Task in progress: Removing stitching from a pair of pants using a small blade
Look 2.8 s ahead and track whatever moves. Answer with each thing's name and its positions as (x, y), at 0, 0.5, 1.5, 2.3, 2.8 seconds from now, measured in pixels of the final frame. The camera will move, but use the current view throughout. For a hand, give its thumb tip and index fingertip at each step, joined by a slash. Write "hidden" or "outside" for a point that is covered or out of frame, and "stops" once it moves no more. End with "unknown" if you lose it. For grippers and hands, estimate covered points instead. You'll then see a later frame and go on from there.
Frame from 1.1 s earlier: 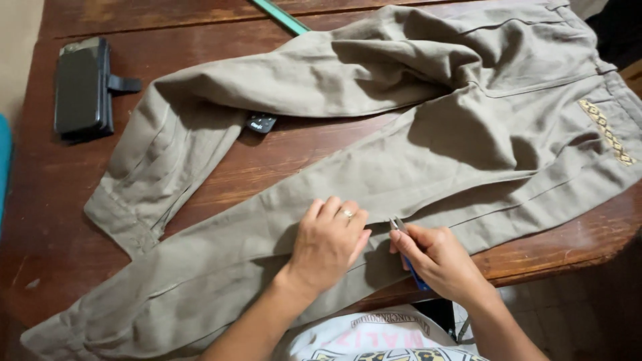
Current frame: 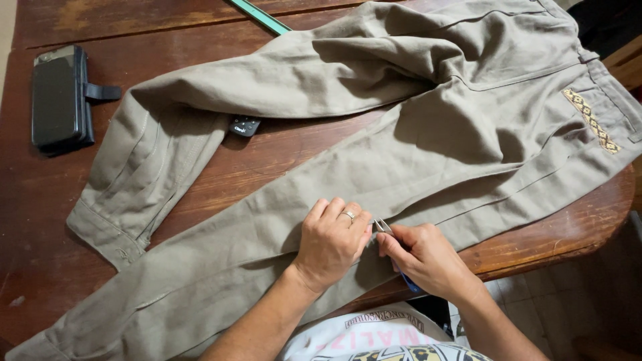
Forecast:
blue-handled thread snips: (394, 252) (423, 228) (381, 251) (361, 231) (377, 230)
left hand: (368, 217)/(360, 223) (351, 231)/(342, 225) (334, 237)/(326, 233) (333, 234)/(327, 240) (339, 242)/(331, 236)
right hand: (381, 237)/(389, 260) (395, 221)/(388, 204) (377, 257)/(367, 248) (353, 232)/(349, 235) (369, 230)/(365, 232)

